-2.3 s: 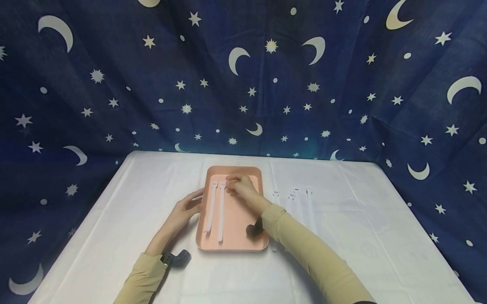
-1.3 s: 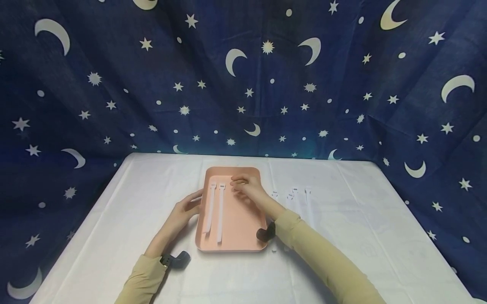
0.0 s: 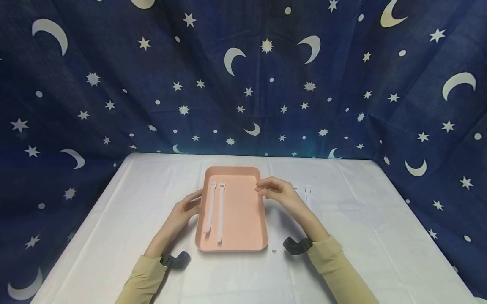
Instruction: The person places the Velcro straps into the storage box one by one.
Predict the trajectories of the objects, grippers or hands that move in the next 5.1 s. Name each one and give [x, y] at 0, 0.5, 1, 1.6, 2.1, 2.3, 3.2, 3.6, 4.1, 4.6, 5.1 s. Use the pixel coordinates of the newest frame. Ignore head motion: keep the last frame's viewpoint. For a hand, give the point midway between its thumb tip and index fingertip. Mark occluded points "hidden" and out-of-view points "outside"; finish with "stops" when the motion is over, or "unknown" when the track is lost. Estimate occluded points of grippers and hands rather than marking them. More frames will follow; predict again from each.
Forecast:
white Velcro strap: [310, 203] [310, 203] [310, 203] [310, 203] [310, 203] [310, 203] [310, 203] [310, 203] [313, 214] stops
right hand: [260, 189] [277, 188] [291, 184] [304, 181] [316, 180] [318, 180] [316, 184] stops

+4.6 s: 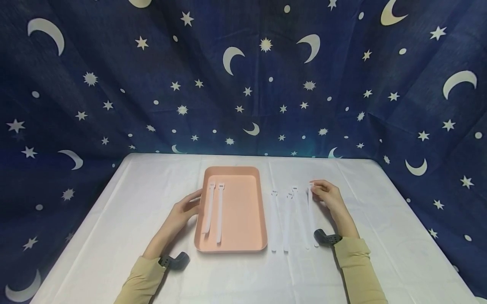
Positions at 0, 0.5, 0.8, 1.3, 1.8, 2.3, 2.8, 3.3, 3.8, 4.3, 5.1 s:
white Velcro strap: [314, 215] [314, 214] [314, 211] [315, 209] [311, 207] [307, 209] [289, 208] [270, 208] [253, 208] [237, 207] [230, 207]
right hand: [314, 186] [315, 183] [316, 181] [317, 178] [317, 173] [313, 172] [297, 169] [273, 170] [255, 170] [242, 172] [234, 175]

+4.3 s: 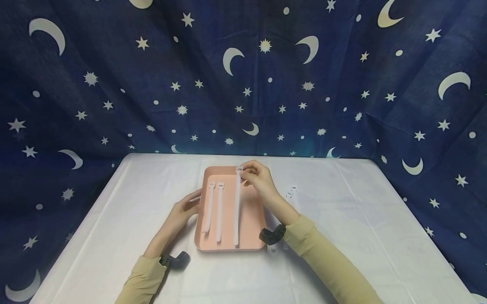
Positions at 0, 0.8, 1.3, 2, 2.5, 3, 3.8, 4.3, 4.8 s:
white Velcro strap: [237, 206] [230, 206] [227, 209] [228, 212] stops
right hand: [242, 171] [234, 175] [232, 180] [232, 185] [231, 186] [231, 186] [236, 182] [242, 181] [254, 180]

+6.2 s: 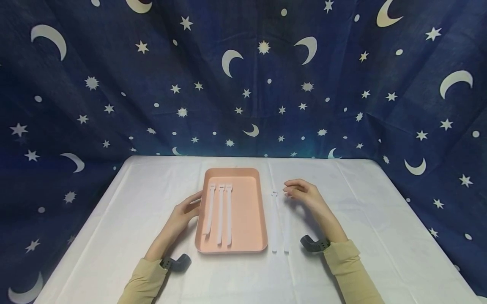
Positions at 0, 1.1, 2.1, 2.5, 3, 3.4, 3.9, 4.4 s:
right hand: [289, 187] [304, 183] [301, 186] [300, 187] [299, 188] [300, 188] [303, 184] [308, 179]

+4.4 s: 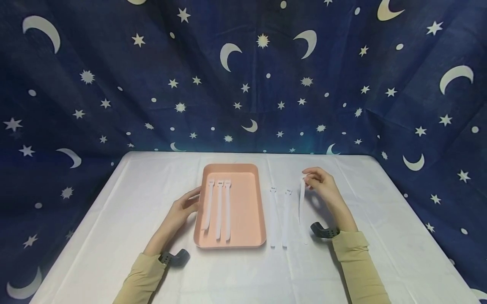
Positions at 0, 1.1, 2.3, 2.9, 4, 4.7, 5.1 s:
white Velcro strap: [302, 209] [302, 207] [293, 202] [272, 202] [239, 203] [237, 210] [238, 210]
right hand: [307, 175] [308, 171] [300, 164] [276, 162] [245, 167] [240, 176] [240, 177]

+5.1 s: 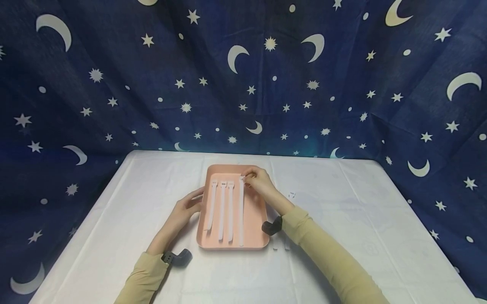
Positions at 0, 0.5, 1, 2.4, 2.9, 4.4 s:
right hand: [245, 178] [242, 179] [242, 181] [243, 180] [244, 182] [267, 193]

